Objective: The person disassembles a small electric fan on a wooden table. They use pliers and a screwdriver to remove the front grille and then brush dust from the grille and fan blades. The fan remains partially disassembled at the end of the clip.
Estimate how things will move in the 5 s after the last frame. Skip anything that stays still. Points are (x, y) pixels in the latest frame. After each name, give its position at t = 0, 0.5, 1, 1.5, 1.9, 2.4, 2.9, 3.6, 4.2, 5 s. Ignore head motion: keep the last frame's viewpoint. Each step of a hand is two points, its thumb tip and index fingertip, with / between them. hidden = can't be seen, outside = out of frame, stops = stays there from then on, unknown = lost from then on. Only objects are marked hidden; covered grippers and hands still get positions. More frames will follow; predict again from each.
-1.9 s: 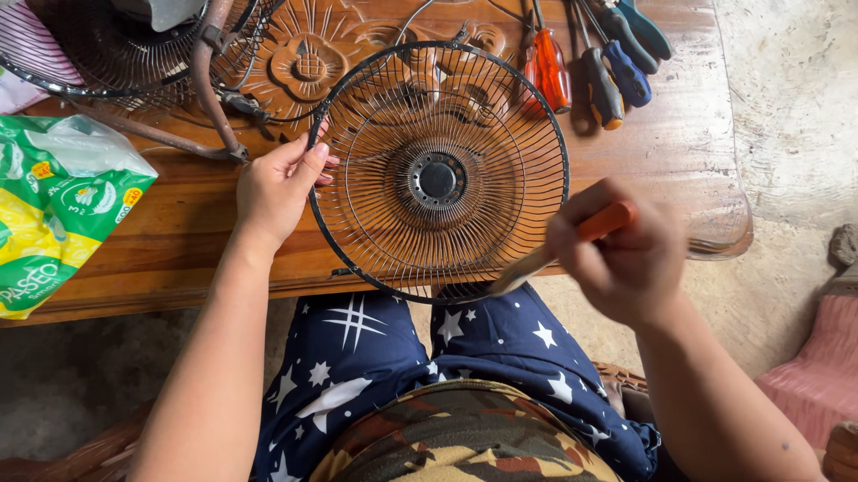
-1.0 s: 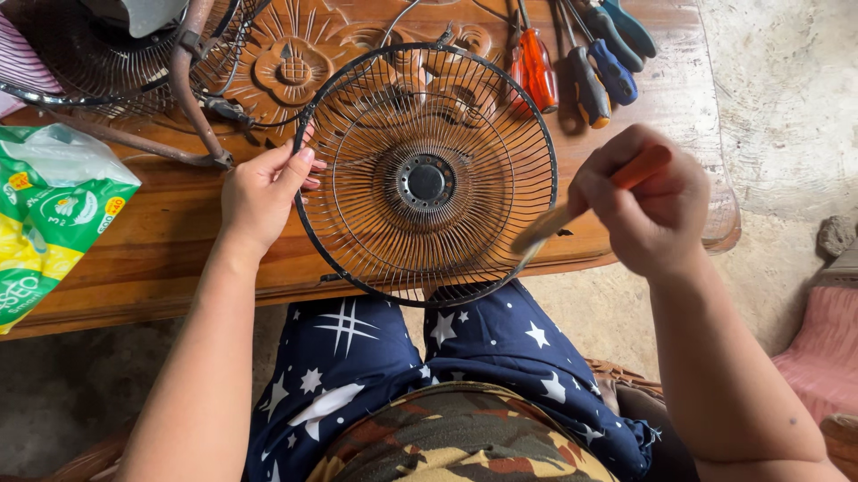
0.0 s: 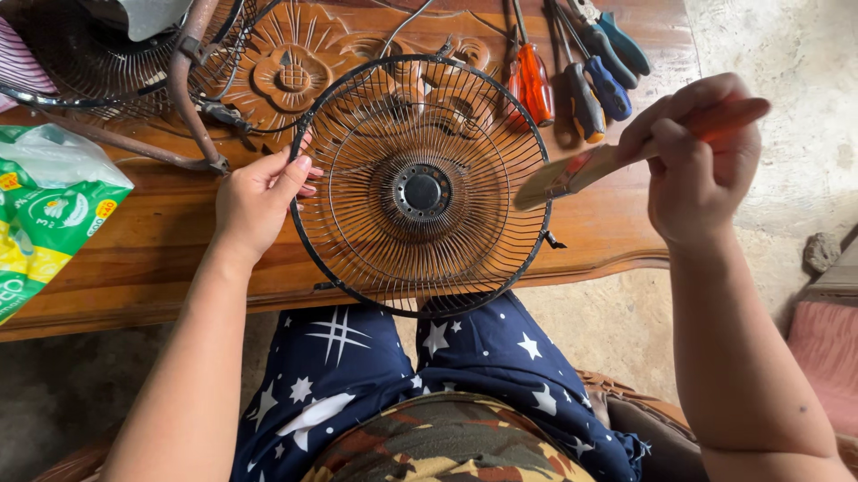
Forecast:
paintbrush with orange-tipped wooden handle: (617, 158) (626, 116) (626, 146) (608, 137) (619, 115) (564, 47) (560, 45) (502, 59) (496, 95) (428, 131)
round black wire front fan grille: (422, 190) (420, 192) (423, 189) (427, 194) stops
left hand: (306, 159)/(311, 140) (305, 158)/(311, 139) (310, 160)/(315, 148) (314, 165)/(321, 146) (319, 165)/(325, 148) (327, 167)/(335, 169) (322, 166)/(333, 173) (324, 159)/(332, 164) (320, 160)/(327, 171) (317, 161)/(324, 172)
right hand: (667, 131)/(671, 119) (684, 112)/(685, 86) (674, 114)/(667, 103) (649, 111)/(646, 101) (657, 93)/(644, 79) (607, 39)/(602, 15) (588, 0)/outside (543, 43)/(536, 26) (519, 63)/(521, 48) (457, 138)/(452, 128)

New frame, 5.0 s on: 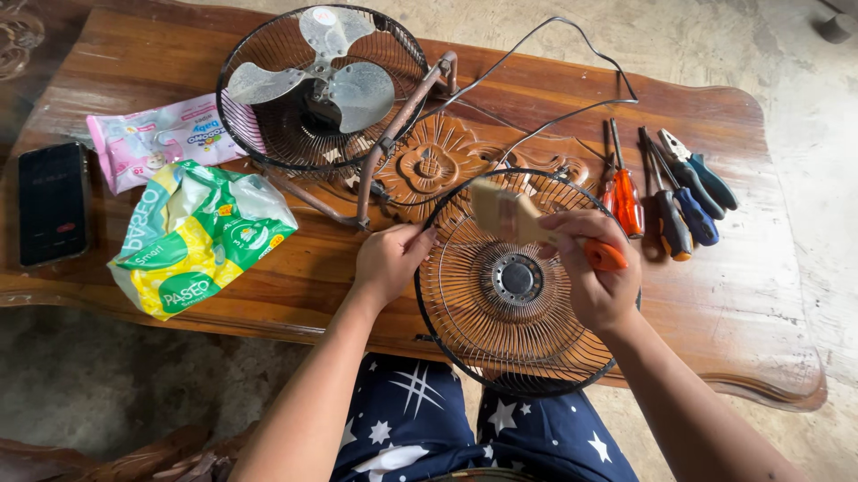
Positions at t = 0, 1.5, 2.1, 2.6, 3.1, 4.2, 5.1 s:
paintbrush with orange-tipped wooden handle: (539, 228) (512, 243) (531, 230) (505, 273) (509, 277) (516, 308) (521, 323)
left hand: (430, 232)/(430, 241) (429, 231)/(434, 224) (428, 232)/(434, 225) (426, 231)/(432, 232) (422, 231)/(431, 229) stops
right hand: (564, 237)/(560, 229) (542, 259)/(543, 259) (566, 252)/(571, 249) (543, 270)/(546, 264) (555, 278)/(558, 270) (543, 281)/(545, 269) (540, 303)/(543, 295)

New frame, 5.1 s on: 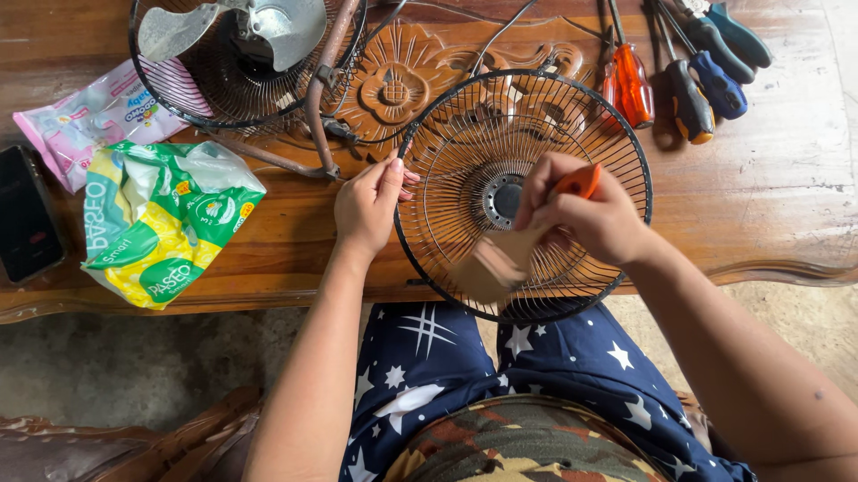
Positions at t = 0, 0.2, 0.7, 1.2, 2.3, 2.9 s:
paintbrush with orange-tipped wooden handle: (523, 240) (528, 235) (563, 234) (589, 243) (598, 239) (612, 236)
right hand: (541, 213)/(543, 204) (562, 197)/(562, 187) (578, 192)/(574, 183) (600, 207)/(595, 201) (613, 204)/(607, 196) (619, 200)/(617, 191)

